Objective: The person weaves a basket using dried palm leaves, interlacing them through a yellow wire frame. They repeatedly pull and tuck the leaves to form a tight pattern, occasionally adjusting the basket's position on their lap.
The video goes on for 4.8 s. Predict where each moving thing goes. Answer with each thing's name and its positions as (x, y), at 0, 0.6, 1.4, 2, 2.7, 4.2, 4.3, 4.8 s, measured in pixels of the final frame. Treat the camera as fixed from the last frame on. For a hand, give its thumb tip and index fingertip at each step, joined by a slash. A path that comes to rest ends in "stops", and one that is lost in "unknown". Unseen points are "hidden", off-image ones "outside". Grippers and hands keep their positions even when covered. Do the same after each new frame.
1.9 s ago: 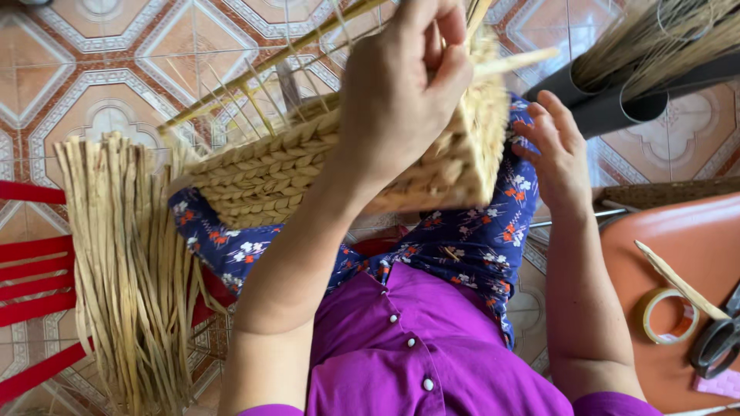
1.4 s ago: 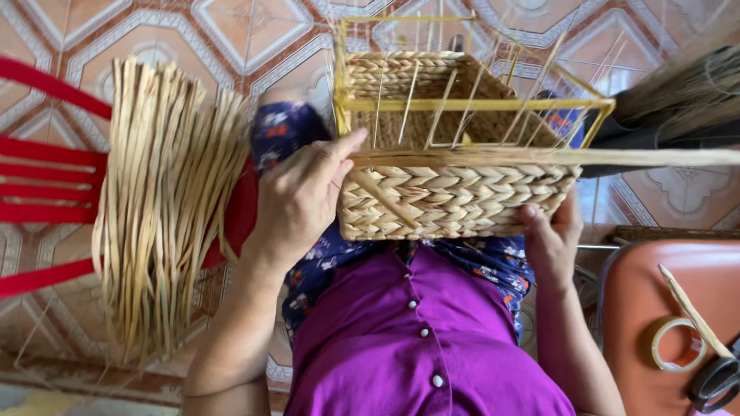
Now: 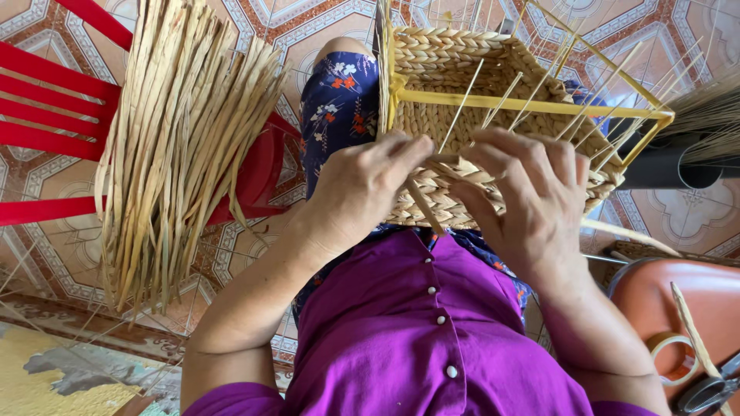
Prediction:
woven basket with yellow wire frame: (491, 121) (501, 128) (500, 124) (475, 123) (467, 122) (493, 127) (493, 126) (494, 119)
dried palm leaf strand: (601, 228) (563, 206) (488, 239) (473, 220) (473, 220) (481, 226) (487, 229) (484, 235)
left hand: (412, 155)/(425, 140) (423, 158)/(431, 146) (437, 147)/(443, 144) (339, 129)/(345, 110) (205, 136)/(200, 132) (415, 166)/(415, 144) (431, 160)/(429, 136) (427, 168)/(424, 161)
right hand: (455, 187)/(471, 156) (439, 221)/(420, 208) (472, 176)/(488, 155) (491, 173)/(495, 160) (518, 186)/(522, 183) (689, 246)/(710, 239) (680, 236)/(704, 229) (467, 167)/(476, 155)

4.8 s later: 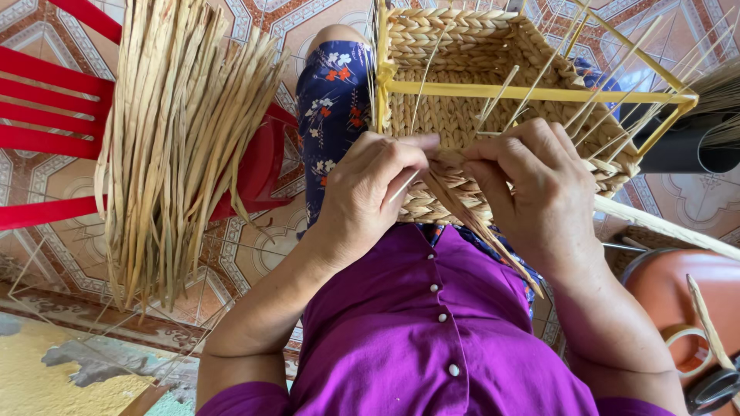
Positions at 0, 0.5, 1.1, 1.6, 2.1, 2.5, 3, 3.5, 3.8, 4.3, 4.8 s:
woven basket with yellow wire frame: (491, 113) (487, 115) (490, 118) (490, 116) (488, 122) (482, 121) (477, 121) (499, 118) (496, 121) (496, 122) (489, 122)
dried palm leaf strand: (483, 233) (466, 226) (626, 245) (549, 257) (490, 266) (494, 264) (493, 265) (492, 254) (473, 204) (632, 157) (641, 115)
dried palm leaf strand: (636, 217) (618, 196) (632, 217) (595, 171) (604, 112) (627, 137) (647, 123) (583, 195) (603, 204) (669, 210) (504, 193)
left hand: (423, 166)/(420, 160) (423, 176)/(419, 171) (442, 164)/(445, 148) (442, 166)/(442, 152) (452, 155)/(448, 147) (456, 163)/(470, 149) (457, 158)/(466, 148) (452, 143)/(449, 126) (466, 154)/(462, 144) (471, 159)/(466, 150) (474, 160)/(474, 147)
right hand: (464, 165)/(474, 151) (437, 166)/(450, 151) (455, 188)/(452, 168) (466, 168)/(471, 156) (481, 193)/(482, 188) (542, 171)/(554, 152) (525, 175)/(514, 167) (527, 216)/(541, 207) (477, 214)/(491, 208) (517, 179)/(510, 163) (536, 187)/(527, 184)

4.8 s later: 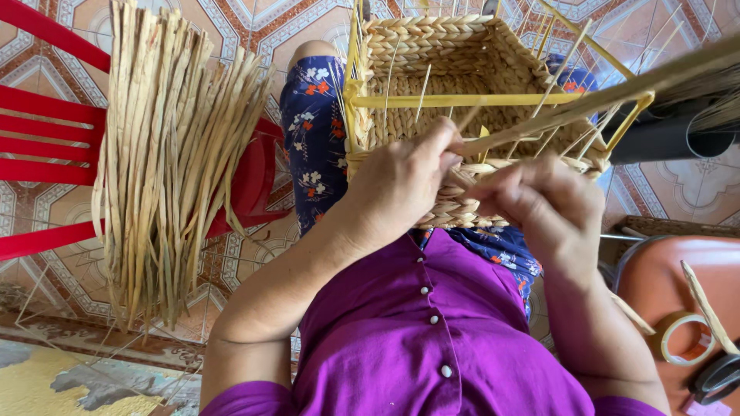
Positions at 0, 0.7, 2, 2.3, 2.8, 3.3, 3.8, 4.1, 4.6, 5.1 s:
woven basket with yellow wire frame: (460, 119) (467, 119) (469, 120) (469, 121) (463, 124) (462, 137) (456, 138) (461, 129) (475, 128) (470, 124)
dried palm leaf strand: (601, 101) (566, 171) hidden hidden (498, 220) (502, 245) (506, 250) (511, 248) (506, 237) (517, 257)
dried palm leaf strand: (480, 187) (530, 222) (497, 238) (411, 159) (584, 132) (596, 162) (530, 170) (670, 168) (614, 182) (620, 175)
left hand: (450, 157)/(448, 145) (443, 161)/(437, 132) (464, 180)/(465, 150) (462, 171)/(466, 150) (465, 166)/(466, 149) (457, 177)/(456, 157) (455, 176)/(448, 166) (460, 170)/(451, 151) (453, 156)/(455, 148) (445, 191)/(461, 175)
right hand: (507, 179)/(499, 176) (543, 181)/(562, 177) (508, 158)/(507, 149) (494, 147)/(501, 143) (565, 135)/(585, 140) (532, 147)/(531, 143) (529, 177)/(524, 172) (650, 174)/(636, 165) (673, 168)/(659, 170) (602, 217)/(570, 219)

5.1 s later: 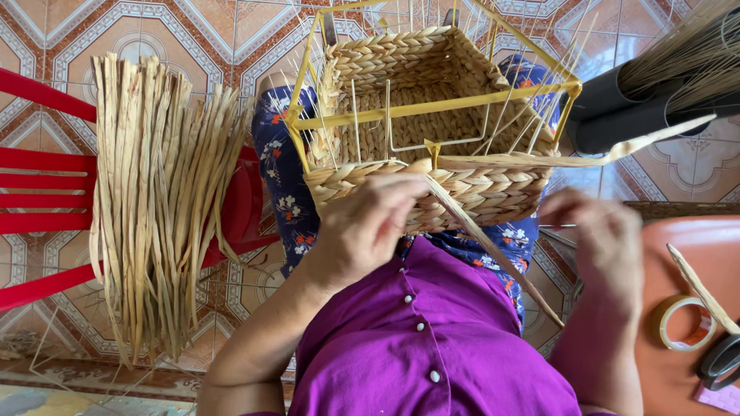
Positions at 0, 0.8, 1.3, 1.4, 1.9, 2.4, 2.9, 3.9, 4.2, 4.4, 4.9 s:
woven basket with yellow wire frame: (422, 129) (412, 127) (405, 138) (405, 144) (413, 138) (416, 130) (414, 129) (418, 130) (418, 129) (424, 127) (430, 124)
dried palm leaf strand: (495, 252) (612, 179) (640, 137) (642, 142) (643, 91) (570, 176) (568, 189) (565, 214) (561, 202) (581, 209) (532, 191)
dried palm leaf strand: (584, 161) (619, 193) (581, 259) (574, 253) (525, 218) (558, 240) (576, 165) (628, 190) (612, 73) (625, 102) (572, 173)
left hand: (409, 196)/(418, 180) (434, 169)/(448, 155) (445, 168)/(445, 160) (446, 166)/(444, 158) (464, 171)/(474, 148) (456, 157)/(460, 152) (496, 167)/(485, 157) (479, 157)/(470, 147) (477, 153)/(476, 145) (474, 152)/(472, 143) (485, 167)/(500, 151)
right hand: (570, 205)/(544, 210) (478, 162)/(494, 145) (467, 170)/(471, 157) (478, 162)/(479, 151) (513, 172)/(540, 138) (534, 178)/(564, 163) (550, 183)/(552, 170) (527, 192)/(519, 169) (580, 162)/(630, 118) (529, 184)/(528, 162) (539, 184)/(563, 146)

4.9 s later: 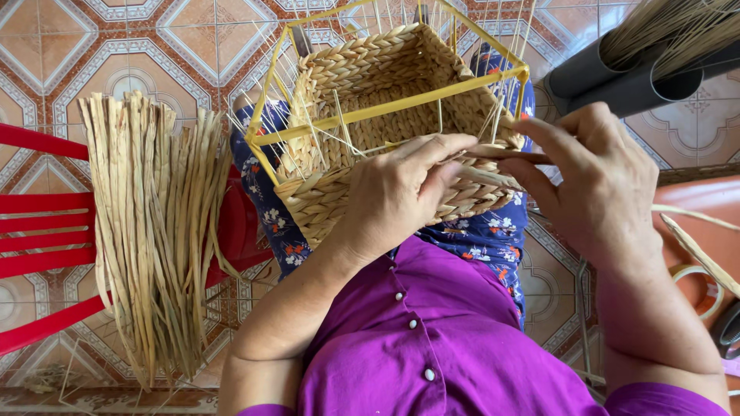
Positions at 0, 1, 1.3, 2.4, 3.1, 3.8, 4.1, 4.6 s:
dried palm leaf strand: (503, 180) (521, 70) (534, 70) (613, 97) (663, 184) (587, 206) (594, 211) (585, 172)
dried palm leaf strand: (538, 158) (558, 170) (539, 184) (528, 185) (617, 169) (581, 126) (586, 139) (596, 113)
left hand: (452, 162)/(463, 145) (467, 149)/(455, 146) (456, 148)/(450, 133) (466, 179)/(441, 150) (479, 156)/(476, 143) (491, 140)/(496, 130) (480, 141)/(481, 123) (499, 168)/(499, 102)
right hand: (509, 173)/(526, 133) (504, 169)/(508, 153) (489, 150)/(486, 146) (514, 198)/(529, 178) (494, 147)/(501, 123) (543, 149)/(566, 127) (536, 143)/(558, 135) (570, 184)/(572, 159)

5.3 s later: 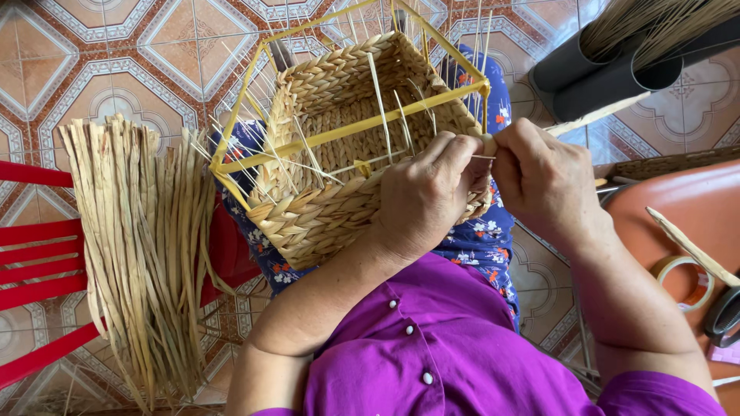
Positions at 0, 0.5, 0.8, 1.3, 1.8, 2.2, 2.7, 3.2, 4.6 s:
dried palm leaf strand: (509, 150) (584, 116) (478, 59) (399, 136) (386, 147) (464, 89) (508, 102) (573, 236) (450, 266)
dried palm leaf strand: (584, 119) (526, 149) (617, 170) (501, 172) (516, 170) (512, 172) (519, 182) (531, 180) (489, 34)
left hand: (477, 160)/(476, 149) (473, 163)/(469, 151) (485, 179)/(468, 175) (480, 144)/(470, 133) (476, 134)/(471, 125) (470, 138)/(468, 123) (454, 139)/(453, 114) (502, 163)/(502, 136) (461, 124)/(467, 102)
right hand: (502, 146)/(508, 147) (529, 133)/(543, 120) (478, 144)/(486, 126) (520, 101)/(522, 81) (485, 92)/(490, 73) (529, 82)/(518, 80) (528, 125)/(520, 120) (572, 234)/(557, 213) (491, 125)/(483, 105)

